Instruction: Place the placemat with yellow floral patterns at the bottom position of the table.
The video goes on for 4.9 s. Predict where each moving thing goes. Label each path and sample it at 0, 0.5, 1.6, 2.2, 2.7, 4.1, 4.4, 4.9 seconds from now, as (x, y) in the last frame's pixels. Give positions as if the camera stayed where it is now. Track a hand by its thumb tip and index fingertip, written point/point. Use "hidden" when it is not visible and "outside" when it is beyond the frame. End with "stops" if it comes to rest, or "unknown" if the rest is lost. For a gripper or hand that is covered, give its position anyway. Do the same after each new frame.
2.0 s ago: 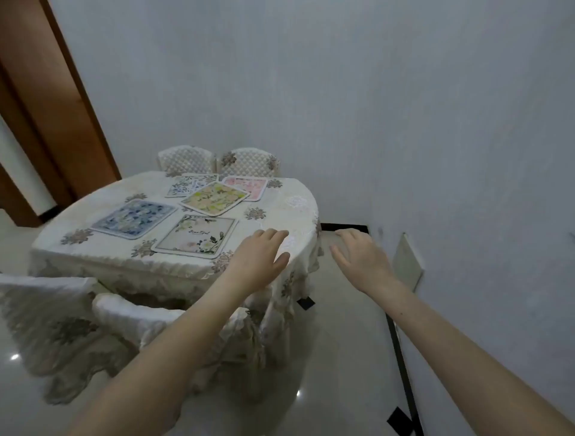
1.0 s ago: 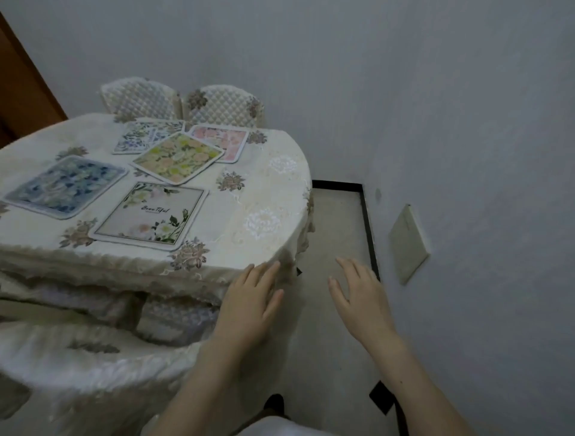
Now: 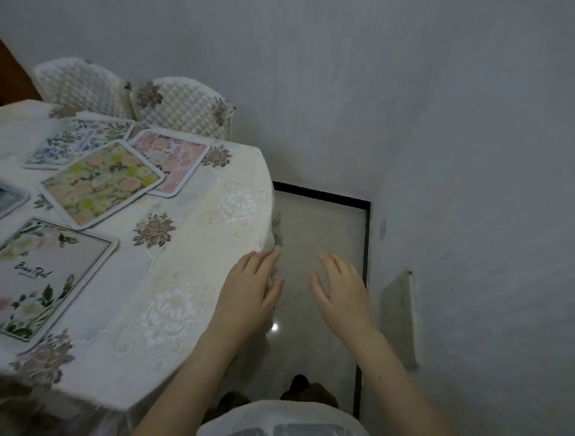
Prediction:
yellow floral placemat: (102, 183) (102, 183) (102, 183) (106, 180) (109, 187) (190, 234) (203, 239) (213, 240)
left hand: (279, 276)/(276, 249) (262, 234)/(254, 220) (171, 176)/(158, 175) (95, 182)/(73, 184) (99, 206)/(64, 206) (191, 268)/(177, 269) (207, 276)/(197, 275) (225, 275)/(212, 283)
right hand: (313, 273)/(318, 255) (286, 229)/(284, 220) (180, 156)/(171, 154) (124, 153)/(124, 146) (140, 167)/(135, 158) (222, 200)/(207, 183) (239, 207)/(224, 191) (249, 206)/(234, 193)

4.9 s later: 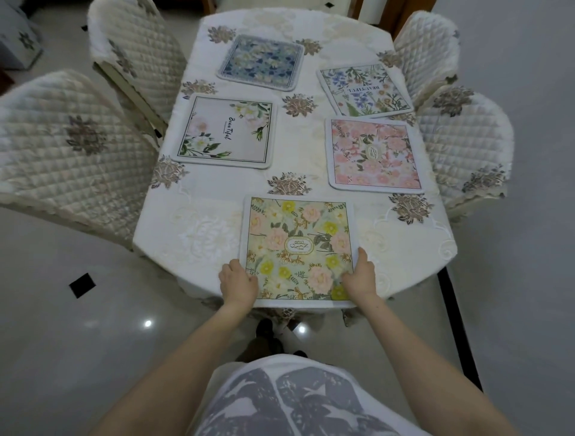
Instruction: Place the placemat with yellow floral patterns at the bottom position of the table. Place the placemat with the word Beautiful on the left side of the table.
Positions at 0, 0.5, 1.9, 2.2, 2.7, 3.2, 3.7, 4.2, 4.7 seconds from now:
white placemat with Beautiful script: (227, 130) (227, 130) (227, 130) (227, 130) (227, 130) (227, 130) (227, 129) (224, 133) (216, 147)
left hand: (251, 278)/(240, 267) (296, 289)/(291, 255) (186, 278)/(181, 254) (108, 260)/(107, 239) (128, 202)/(130, 188) (173, 144)/(175, 132) (186, 140)/(179, 133) (183, 146)/(175, 136) (175, 165)/(163, 155)
right hand: (347, 274)/(360, 249) (294, 288)/(295, 255) (225, 265)/(232, 243) (152, 248)/(163, 226) (169, 201)/(181, 186) (219, 142)/(230, 134) (243, 142)/(257, 135) (238, 147)/(256, 139) (230, 161)/(250, 151)

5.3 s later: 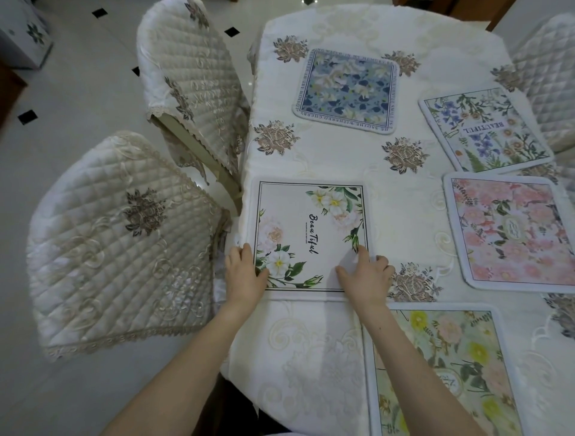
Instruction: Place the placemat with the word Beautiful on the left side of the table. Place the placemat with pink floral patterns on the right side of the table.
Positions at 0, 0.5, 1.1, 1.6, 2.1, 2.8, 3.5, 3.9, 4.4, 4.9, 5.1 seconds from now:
pink floral placemat: (512, 230) (512, 230) (512, 230) (512, 230) (512, 230) (512, 230) (512, 230) (512, 230) (516, 231) (521, 231) (528, 234)
left hand: (265, 270)/(250, 255) (269, 268)/(265, 244) (285, 269)/(285, 246) (289, 331)/(296, 309) (345, 434)/(355, 402) outside outside outside/(558, 300) (507, 260)/(479, 240) (506, 256)/(484, 245) (512, 259)/(486, 245)
right hand: (340, 266)/(362, 248) (339, 268)/(356, 246) (327, 267)/(341, 246) (346, 358)/(374, 337) outside outside outside outside outside outside outside

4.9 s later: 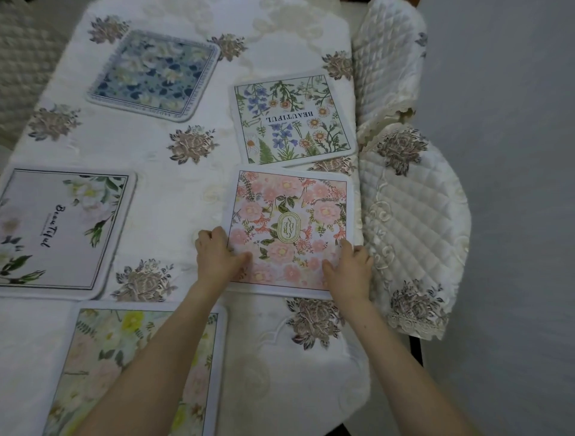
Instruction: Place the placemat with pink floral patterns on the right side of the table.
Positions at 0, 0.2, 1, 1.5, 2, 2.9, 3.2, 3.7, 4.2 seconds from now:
pink floral placemat: (288, 228) (295, 232) (298, 235) (304, 226) stops
left hand: (250, 255)/(227, 242) (257, 259)/(232, 242) (279, 277)/(277, 255) (233, 278)/(220, 247) outside outside outside outside outside
right hand: (326, 262)/(343, 243) (334, 267)/(350, 247) (317, 275)/(322, 252) (288, 266)/(292, 236) (137, 429)/(132, 383) outside outside outside outside

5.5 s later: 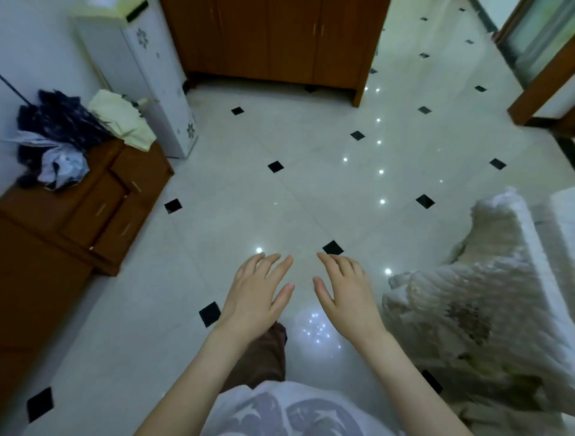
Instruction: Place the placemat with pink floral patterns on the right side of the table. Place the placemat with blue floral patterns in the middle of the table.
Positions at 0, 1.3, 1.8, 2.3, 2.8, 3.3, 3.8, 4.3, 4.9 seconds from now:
left hand: (289, 282)/(288, 256) (443, 100)/(451, 97) (497, 70)/(507, 75) (545, 87)/(553, 96) outside outside outside outside outside
right hand: (319, 278)/(322, 255) (458, 114)/(473, 112) (502, 89)/(519, 91) (551, 104)/(568, 109) outside outside outside outside outside

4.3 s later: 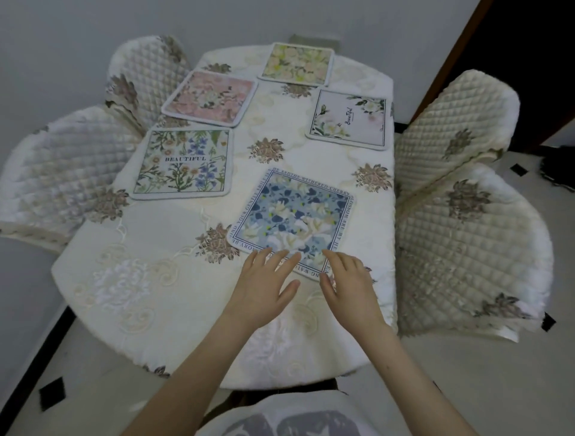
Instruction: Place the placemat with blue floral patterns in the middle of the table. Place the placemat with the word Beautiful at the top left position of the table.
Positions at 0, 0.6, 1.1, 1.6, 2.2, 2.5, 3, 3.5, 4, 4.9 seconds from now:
blue floral placemat: (292, 218) (295, 220) (298, 223) (319, 235) (335, 241) stops
left hand: (296, 279)/(297, 252) (272, 222)/(260, 195) (269, 231)/(259, 208) (296, 251)/(281, 226) (311, 263)/(296, 235) (311, 264)/(309, 240) (297, 257)/(295, 240) (183, 279)/(181, 265) (24, 360)/(33, 338) (40, 251)/(56, 236)
right hand: (323, 273)/(325, 251) (320, 241)/(332, 230) (323, 248)/(336, 234) (354, 260)/(361, 251) (373, 265)/(379, 255) (363, 268)/(368, 250) (352, 256)/(353, 245) (268, 262)/(268, 249) (122, 338)/(133, 316) (99, 242)/(110, 230)

